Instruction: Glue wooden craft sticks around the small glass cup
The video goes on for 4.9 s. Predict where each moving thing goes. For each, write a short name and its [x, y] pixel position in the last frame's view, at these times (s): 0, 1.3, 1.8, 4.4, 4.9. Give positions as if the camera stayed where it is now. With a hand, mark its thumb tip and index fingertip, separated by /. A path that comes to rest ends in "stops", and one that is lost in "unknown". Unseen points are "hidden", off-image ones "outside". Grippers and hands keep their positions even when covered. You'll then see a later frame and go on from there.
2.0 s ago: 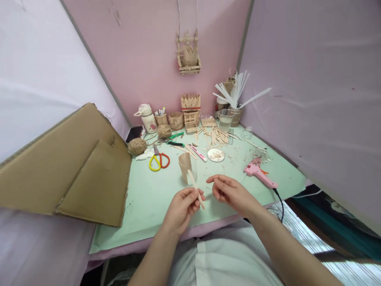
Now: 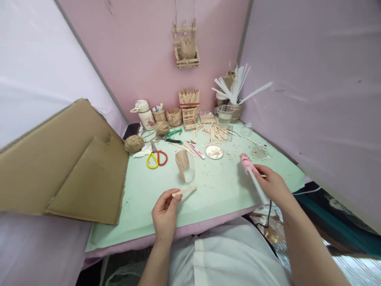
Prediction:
pink hot glue gun: [249, 165] [206, 190] [207, 190] [207, 190] hidden
wooden craft stick: [185, 191] [180, 196] [180, 196] [209, 212] [201, 209]
left hand: [178, 194]/[177, 191] [178, 198]/[178, 196] [177, 199]/[178, 196] [260, 217]/[265, 216] [244, 213]/[251, 219]
right hand: [249, 169]/[247, 168] [213, 187]/[214, 203] [214, 187]/[216, 204] [212, 206]/[205, 204] unknown

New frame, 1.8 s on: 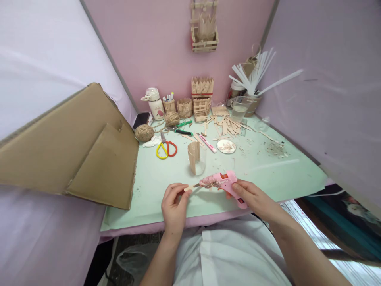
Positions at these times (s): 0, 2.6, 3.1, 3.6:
wooden craft stick: [191, 188] [225, 206] [216, 202] [193, 198]
left hand: [188, 190]/[189, 187] [286, 217]/[291, 216] [266, 211]/[273, 218] [244, 202]/[243, 193]
right hand: [229, 181]/[229, 198] [226, 200]/[217, 197] unknown

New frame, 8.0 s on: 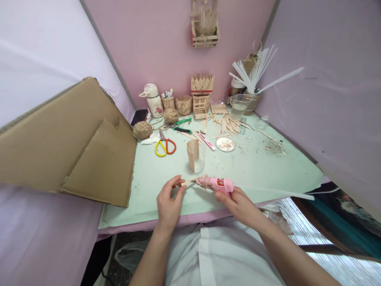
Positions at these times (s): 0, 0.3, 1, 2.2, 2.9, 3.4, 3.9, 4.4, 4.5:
pink hot glue gun: [215, 184] [216, 184] [220, 182] [270, 159] [273, 167] stops
wooden craft stick: [190, 183] [190, 183] [191, 182] [194, 181] [200, 171] [204, 173] [198, 167] stops
left hand: [183, 185]/[180, 177] [183, 185]/[180, 177] [183, 185]/[179, 177] [183, 186]/[185, 184] [199, 180]/[205, 172] [189, 157]/[180, 144] [195, 174]/[201, 145] [195, 174]/[201, 151] [195, 174]/[201, 152]
right hand: [213, 191]/[203, 181] [213, 190]/[203, 185] [218, 187]/[208, 180] [264, 164]/[267, 165] [202, 177]/[199, 174] [208, 167]/[207, 169] [203, 159]/[202, 163] stops

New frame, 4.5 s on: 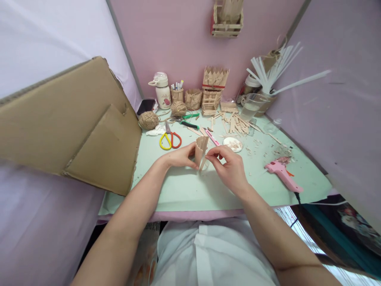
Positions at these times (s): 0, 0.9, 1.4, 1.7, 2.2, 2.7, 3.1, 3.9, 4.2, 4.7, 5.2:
right hand: [209, 155]/[208, 158] [209, 154]/[207, 158] [209, 153]/[207, 157] [209, 153]/[207, 156] [210, 158]/[217, 148] [200, 162]/[210, 142] [200, 164]/[209, 143] [200, 167]/[210, 144] [200, 167]/[209, 146] [200, 166]/[208, 145] [202, 162]/[207, 148]

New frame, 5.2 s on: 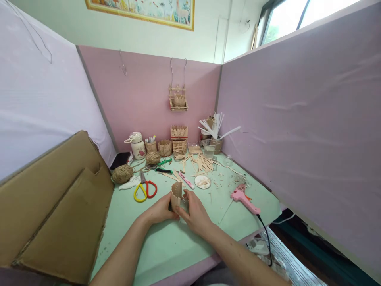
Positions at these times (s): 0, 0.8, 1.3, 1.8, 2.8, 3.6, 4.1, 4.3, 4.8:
wooden craft stick: hidden hidden hidden [190, 159] [200, 200] [195, 211] [187, 222] [181, 222] [176, 224]
left hand: [178, 218]/[182, 199] [180, 224]/[180, 192] [181, 224]/[180, 194] [181, 222]/[179, 194] [187, 212]/[165, 187] [175, 210]/[169, 203] [180, 222]/[176, 219] [170, 223]/[166, 220] [167, 229]/[165, 227]
right hand: [178, 208]/[181, 192] [201, 160]/[202, 160] unknown

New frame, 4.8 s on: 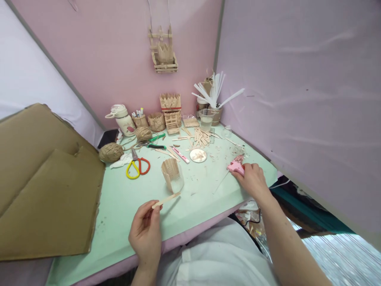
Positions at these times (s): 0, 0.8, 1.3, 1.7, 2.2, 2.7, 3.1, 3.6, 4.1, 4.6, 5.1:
pink hot glue gun: [237, 168] [204, 191] [199, 194] [199, 195] [199, 195] [199, 194] [201, 193] [203, 190] [205, 186] [231, 170] [231, 175]
wooden craft stick: [166, 200] [171, 203] [170, 204] [170, 204] [170, 204] [171, 204] [171, 203] [172, 203] [172, 203] [174, 203] [175, 201]
left hand: [156, 206]/[154, 204] [163, 210]/[162, 207] [163, 212]/[164, 209] [164, 212]/[164, 209] [164, 212]/[164, 209] [163, 212]/[164, 209] [164, 212]/[164, 209] [164, 212]/[164, 210] [164, 212]/[164, 209] [164, 212]/[164, 210] [171, 210]/[179, 204]
right hand: [234, 170]/[242, 167] [209, 188]/[204, 201] [204, 192]/[201, 208] [204, 193]/[203, 209] [203, 192]/[203, 208] [204, 191]/[205, 206] [204, 191]/[204, 204] [208, 189]/[209, 204] [211, 186]/[211, 199] [232, 172]/[236, 168] [178, 204]/[173, 202]

